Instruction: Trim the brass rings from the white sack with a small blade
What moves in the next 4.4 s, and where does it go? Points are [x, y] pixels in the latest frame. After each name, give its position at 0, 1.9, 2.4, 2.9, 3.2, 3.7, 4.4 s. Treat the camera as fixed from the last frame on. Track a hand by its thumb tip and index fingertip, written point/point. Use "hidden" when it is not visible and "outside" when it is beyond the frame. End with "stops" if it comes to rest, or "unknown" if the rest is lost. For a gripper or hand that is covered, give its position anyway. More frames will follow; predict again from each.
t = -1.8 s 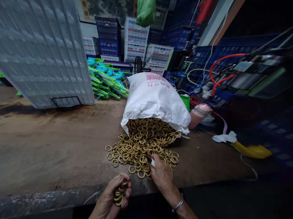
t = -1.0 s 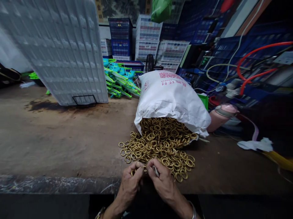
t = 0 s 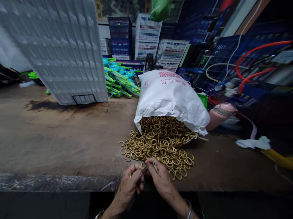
small white-handled blade: [155, 167] [158, 167] [161, 167] [162, 172] [165, 172] [164, 168] [156, 175]
right hand: [148, 163]/[145, 166] [162, 172]/[156, 164] [163, 169]/[159, 164] [158, 171]/[156, 170] [158, 166]/[157, 170] [156, 164]/[157, 172] [161, 178]/[153, 176]

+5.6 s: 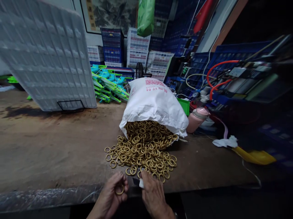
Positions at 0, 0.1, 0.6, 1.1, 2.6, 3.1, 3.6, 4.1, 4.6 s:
small white-handled blade: [140, 182] [143, 181] [148, 172] [146, 172] [139, 183] [138, 179] [132, 175] [140, 173] [140, 170]
handful of brass rings: [119, 189] hidden hidden hidden hidden [115, 201] [111, 193] hidden hidden
brass ring: hidden hidden [137, 176] [136, 178] [132, 180] [122, 181] [114, 186] hidden hidden
left hand: [124, 173]/[124, 179] [128, 174]/[129, 174] [137, 176]/[138, 181] [135, 175]/[137, 183] [131, 180]/[132, 190] [121, 179]/[125, 191] [114, 178]/[117, 179] [129, 175]/[131, 175] [129, 174]/[127, 180]
right hand: [147, 184]/[140, 175] [146, 181]/[141, 176] [139, 172]/[140, 178] [137, 169]/[139, 179] [142, 187]/[134, 185] [142, 182]/[135, 178] [139, 177]/[132, 174] [130, 176]/[132, 180] [130, 169]/[132, 174]

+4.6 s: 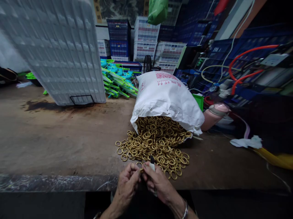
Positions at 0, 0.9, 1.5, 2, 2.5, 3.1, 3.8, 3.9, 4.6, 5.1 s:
small white-handled blade: [152, 165] [152, 166] [144, 176] [143, 171] [139, 169] [149, 170] [151, 164] [151, 164] [148, 166] [141, 174]
brass ring: [141, 170] [141, 170] [139, 173] [138, 186] [122, 175] hidden hidden hidden hidden hidden
left hand: [142, 169]/[139, 174] [140, 170]/[138, 176] [138, 171]/[137, 178] [136, 183]/[134, 194] [123, 172]/[125, 171] [136, 168]/[137, 168] [139, 168]/[138, 173] [138, 168]/[138, 174] [137, 169]/[136, 177] [136, 169]/[133, 175]
right hand: [143, 164]/[144, 168] [143, 165]/[142, 170] [149, 180]/[140, 175] [148, 178]/[141, 172] [147, 174]/[140, 165] [139, 170]/[142, 174] [141, 164]/[144, 169] [141, 164]/[144, 169] [140, 163]/[141, 169] [146, 179]/[137, 174]

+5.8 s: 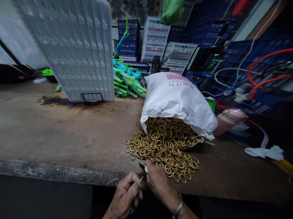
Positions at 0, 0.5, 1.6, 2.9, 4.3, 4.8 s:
small white-handled blade: [145, 168] [131, 158] [151, 164] [147, 167] [128, 137] [149, 158]
handful of brass rings: hidden [115, 184] [133, 172] hidden [121, 175] hidden
brass ring: [141, 179] [118, 173] hidden hidden hidden hidden
brass ring: hidden hidden [142, 167] [147, 178] hidden hidden
left hand: [139, 177]/[138, 188] [119, 169]/[122, 167] [143, 166]/[143, 171] [144, 175]/[142, 183] [124, 161]/[127, 164] [140, 170]/[144, 167]
right hand: [151, 173]/[145, 170] [139, 162]/[134, 155] [144, 162]/[145, 169] [153, 172]/[147, 169] [133, 139]/[130, 139] [141, 163]/[141, 163]

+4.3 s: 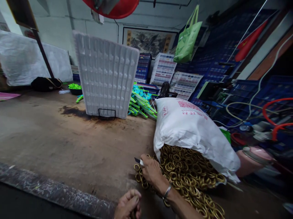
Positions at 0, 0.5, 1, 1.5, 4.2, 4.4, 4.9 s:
small white-handled blade: [140, 162] [165, 194] [176, 209] [174, 218] hidden [179, 211] [179, 214]
brass ring: hidden [159, 211] [166, 213] [170, 212] hidden hidden hidden
brass ring: hidden hidden hidden hidden [162, 203] [168, 214] [167, 216]
left hand: [138, 194]/[139, 198] [157, 211]/[161, 207] [170, 213]/outside [171, 210]/[164, 217] [172, 216]/[166, 212] [173, 218]/outside [167, 211]/outside
right hand: [145, 165]/[141, 164] [156, 200]/[156, 200] [167, 203]/[168, 215] [174, 218]/outside [162, 202]/[162, 206] [169, 206]/[170, 215] [169, 207]/[171, 217]

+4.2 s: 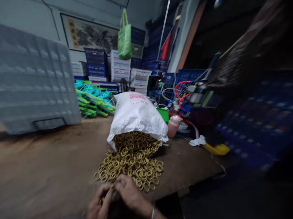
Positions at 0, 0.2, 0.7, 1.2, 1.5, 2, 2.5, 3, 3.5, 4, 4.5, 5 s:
small white-handled blade: hidden [128, 184] [128, 186] [125, 194] [124, 196] [124, 198] [154, 183] [158, 181] [143, 176] [136, 178] [133, 178] [132, 181]
handful of brass rings: hidden hidden hidden hidden hidden hidden [112, 212] [115, 208] [117, 201] [112, 205] [110, 199] [110, 202]
brass ring: [113, 187] [118, 192] [118, 193] [118, 193] [118, 193] [118, 194] [117, 195] [120, 197] hidden hidden hidden hidden
brass ring: hidden hidden hidden hidden hidden hidden hidden hidden [134, 182] [126, 186] [124, 188] [123, 191]
left hand: [117, 192]/[115, 192] [118, 193]/[120, 200] [116, 190]/[117, 200] [115, 188]/[115, 201] [116, 190]/[115, 202] [117, 193]/[115, 207] [116, 192]/[117, 206] [122, 191]/[122, 190] [123, 184]/[122, 187] [118, 187]/[115, 190] [120, 188]/[121, 184] [121, 191]/[122, 192]
right hand: [115, 185]/[115, 189] [120, 184]/[122, 191] [119, 186]/[121, 193] [128, 199]/[119, 198] [129, 203]/[119, 198] [131, 205]/[120, 200] [154, 184]/[150, 181] [160, 182]/[157, 180] [136, 178]/[136, 176] [126, 181]/[127, 181] [123, 181]/[126, 183] [122, 181]/[124, 186]

